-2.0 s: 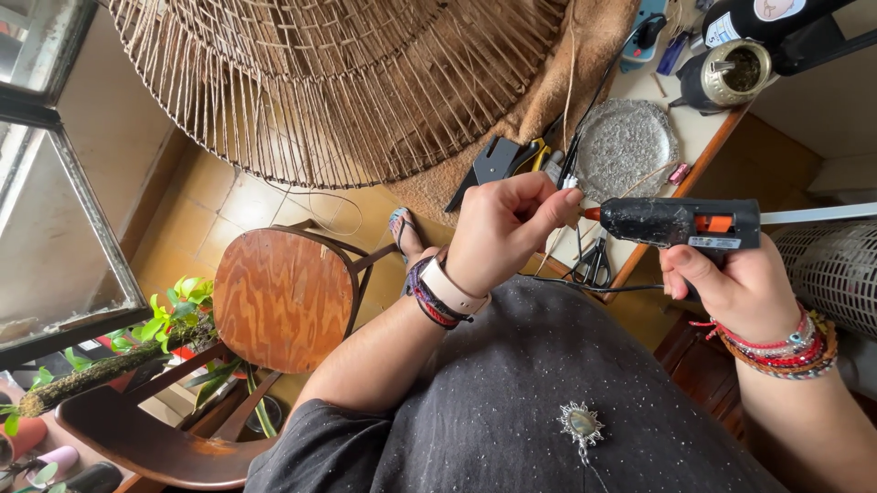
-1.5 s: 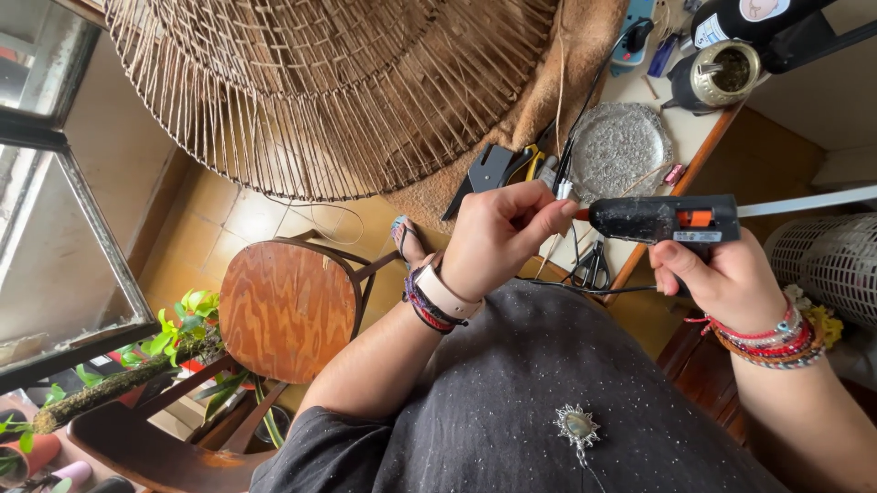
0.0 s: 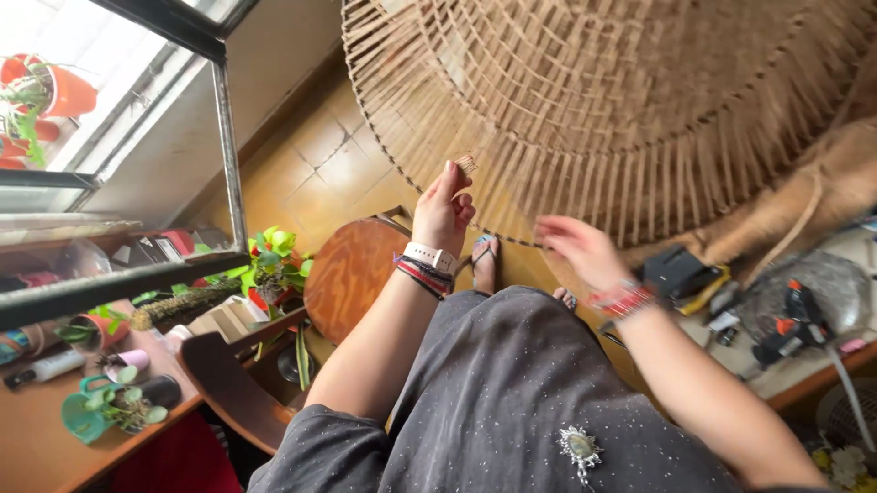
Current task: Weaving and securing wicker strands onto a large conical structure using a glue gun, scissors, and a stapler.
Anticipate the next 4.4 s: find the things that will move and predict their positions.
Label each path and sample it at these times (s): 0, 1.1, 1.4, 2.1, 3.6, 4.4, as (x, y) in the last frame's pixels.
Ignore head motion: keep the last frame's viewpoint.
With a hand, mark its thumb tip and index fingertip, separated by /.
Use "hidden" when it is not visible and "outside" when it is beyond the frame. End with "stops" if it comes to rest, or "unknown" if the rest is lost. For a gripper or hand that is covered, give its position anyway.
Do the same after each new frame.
long tan wicker strand: (467, 164) (505, 143) (503, 144) (501, 147) (504, 158) hidden
left hand: (448, 166)/(462, 171) (484, 139)/(495, 145) (483, 135)/(494, 141) (488, 133)/(506, 139) (496, 134)/(503, 134) (610, 238)/(616, 240)
right hand: (552, 239)/(542, 222) (512, 156)/(505, 175) (509, 159)/(502, 177) (505, 164)/(501, 181) (504, 163)/(502, 177) (645, 322)/(671, 301)

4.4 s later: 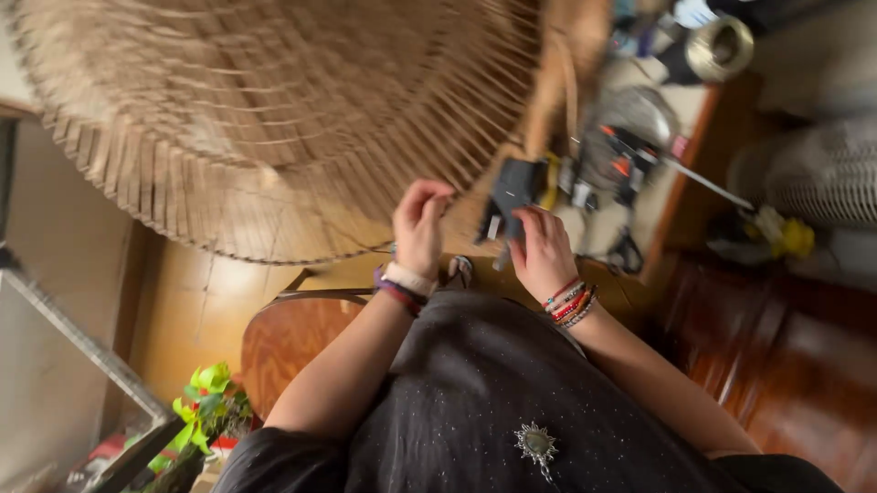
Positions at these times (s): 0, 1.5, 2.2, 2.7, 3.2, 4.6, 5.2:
black-handled scissors: (623, 248) (462, 209) (296, 196) (261, 219) (290, 145) (351, 147) (328, 149)
long tan wicker strand: hidden hidden (246, 188) (217, 213) (187, 181) (174, 183) (176, 184)
left hand: (435, 192)/(440, 190) (434, 212)/(440, 200) (246, 188)/(238, 172) (235, 174)/(226, 166) (229, 155)/(212, 139) (214, 153)/(218, 153) (213, 155)/(219, 154)
right hand: (512, 240)/(516, 209) (461, 233)/(471, 218) (289, 215)/(298, 211) (252, 238)/(261, 235) (278, 178)/(277, 156) (353, 184)/(355, 142) (329, 185)/(329, 140)

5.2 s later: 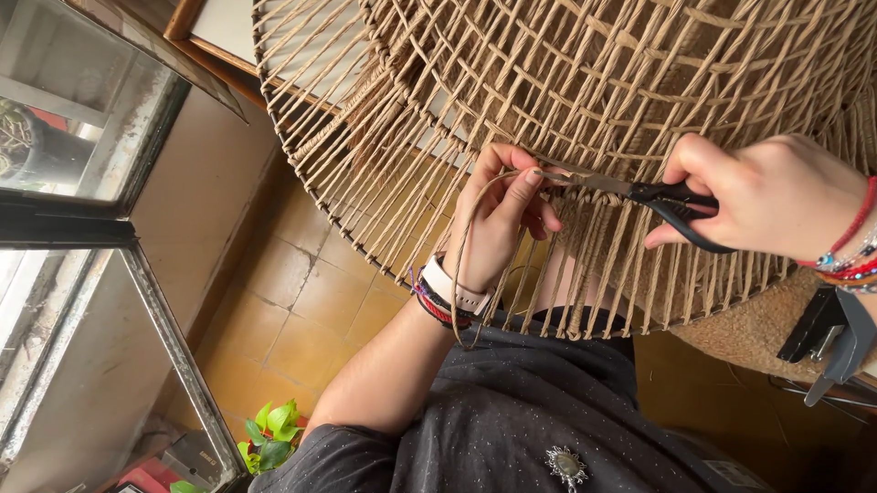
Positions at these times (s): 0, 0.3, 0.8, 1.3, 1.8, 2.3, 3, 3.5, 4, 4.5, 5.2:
black and orange glue gun: outside outside outside outside outside outside outside outside outside outside (706, 344)
black-handled scissors: (641, 193) (647, 186) (635, 185) (629, 183) (632, 185) (698, 231) (773, 304) (840, 308) stops
long tan wicker strand: (476, 203) (474, 202) (468, 206) (468, 207) (469, 207) (573, 279) hidden hidden hidden hidden hidden
left hand: (533, 171)/(532, 171) (528, 166)/(517, 164) (527, 167)/(512, 164) (525, 166)/(512, 163) (524, 169)/(509, 168) (545, 183)/(548, 168) (774, 347)/(815, 328) outside outside outside outside
right hand: (652, 245)/(681, 181) (664, 244)/(678, 184) (643, 246)/(670, 185) (645, 243)/(671, 182) (648, 237)/(675, 177) (696, 273)/(731, 229) (791, 372)/(838, 343) outside outside outside (737, 425)/(752, 410)

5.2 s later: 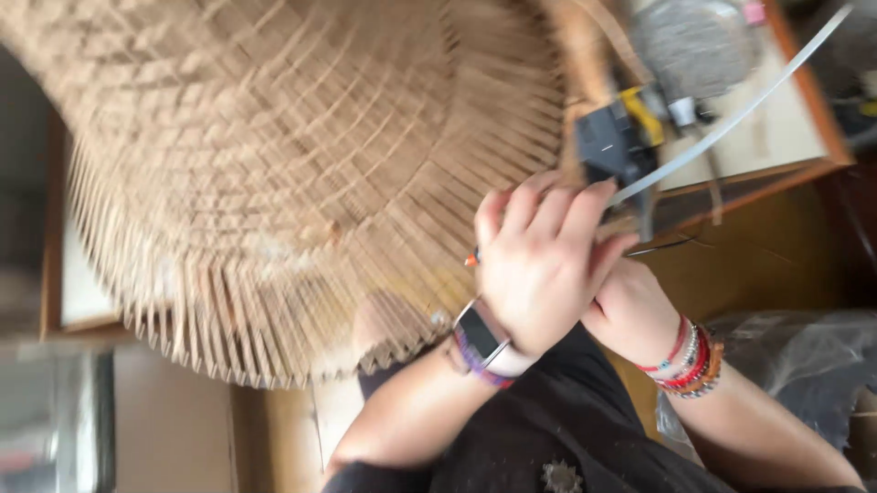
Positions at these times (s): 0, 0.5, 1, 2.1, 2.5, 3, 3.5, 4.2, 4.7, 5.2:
black and orange glue gun: (482, 256) (417, 286) (413, 211) (380, 210) (377, 213) (374, 213) (372, 212) (380, 203) stops
long tan wicker strand: hidden hidden (337, 272) (325, 263) stops
left hand: (627, 246)/(604, 188) (492, 259)/(488, 238) (364, 265)/(336, 249) (341, 274)/(342, 240) stops
right hand: (569, 289)/(569, 273) (498, 302)/(505, 266) (444, 242)/(440, 198) (410, 232)/(401, 215) (402, 229)/(403, 226) (397, 229)/(399, 222) (394, 229)/(394, 218) (399, 222)/(401, 201) (398, 219)/(404, 200) (394, 217)/(396, 199)

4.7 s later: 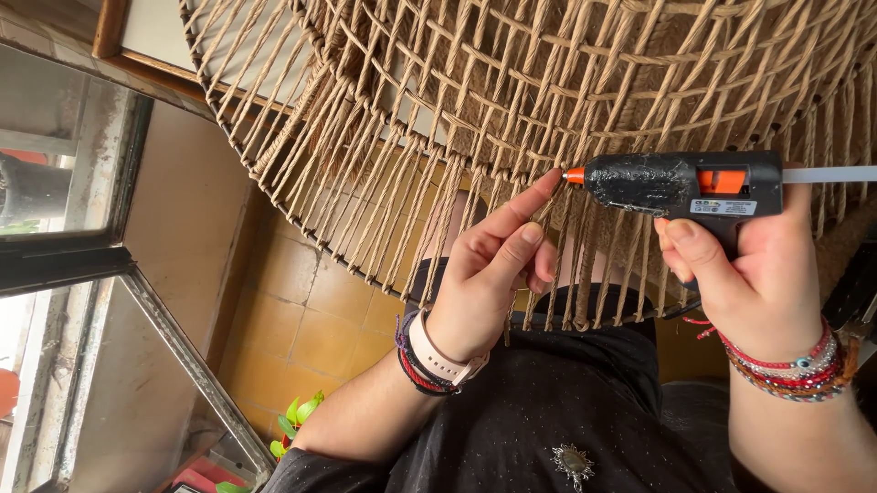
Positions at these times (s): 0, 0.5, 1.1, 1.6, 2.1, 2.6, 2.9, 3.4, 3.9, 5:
black and orange glue gun: (681, 185) (678, 181) (788, 240) outside outside outside hidden hidden hidden hidden
long tan wicker strand: (541, 212) (539, 213) (553, 226) hidden hidden hidden hidden (564, 214) (573, 230) (592, 232)
left hand: (535, 231)/(552, 179) (534, 231)/(551, 179) (559, 251)/(551, 175) outside outside outside (569, 304)/(606, 286) (548, 209)/(567, 181) (554, 200)/(586, 171) (562, 203)/(596, 183)
right hand: (675, 219)/(697, 196) (673, 215)/(689, 189) (782, 280)/(782, 238) outside outside outside (672, 293)/(670, 277) (553, 231)/(557, 253) (564, 245)/(572, 242) (577, 249)/(577, 247)

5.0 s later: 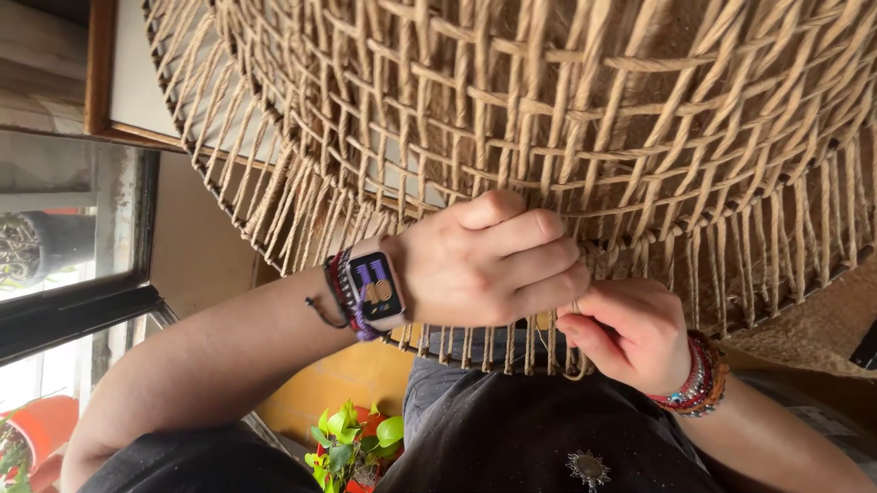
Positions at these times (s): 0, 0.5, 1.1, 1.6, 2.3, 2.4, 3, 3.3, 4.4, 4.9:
long tan wicker strand: (575, 304) (573, 295) (560, 284) (572, 298) (631, 249) (632, 252) (670, 236) (644, 355) (215, 439) (355, 398)
left hand: (539, 280)/(572, 262) (539, 268)/(570, 260) (521, 234)/(564, 222) (541, 279)/(577, 281) (526, 308)/(544, 269) (526, 304)/(543, 263) (514, 311)/(550, 276) outside/(756, 477) outside (479, 443)/(493, 418)
right hand: (564, 316)/(566, 310) (568, 310)/(572, 315) (556, 314)/(570, 314) (556, 314)/(570, 312) (679, 279)/(659, 284) (690, 279)/(676, 271) (717, 258)/(724, 243) (785, 459)/(793, 446) outside outside/(628, 481)

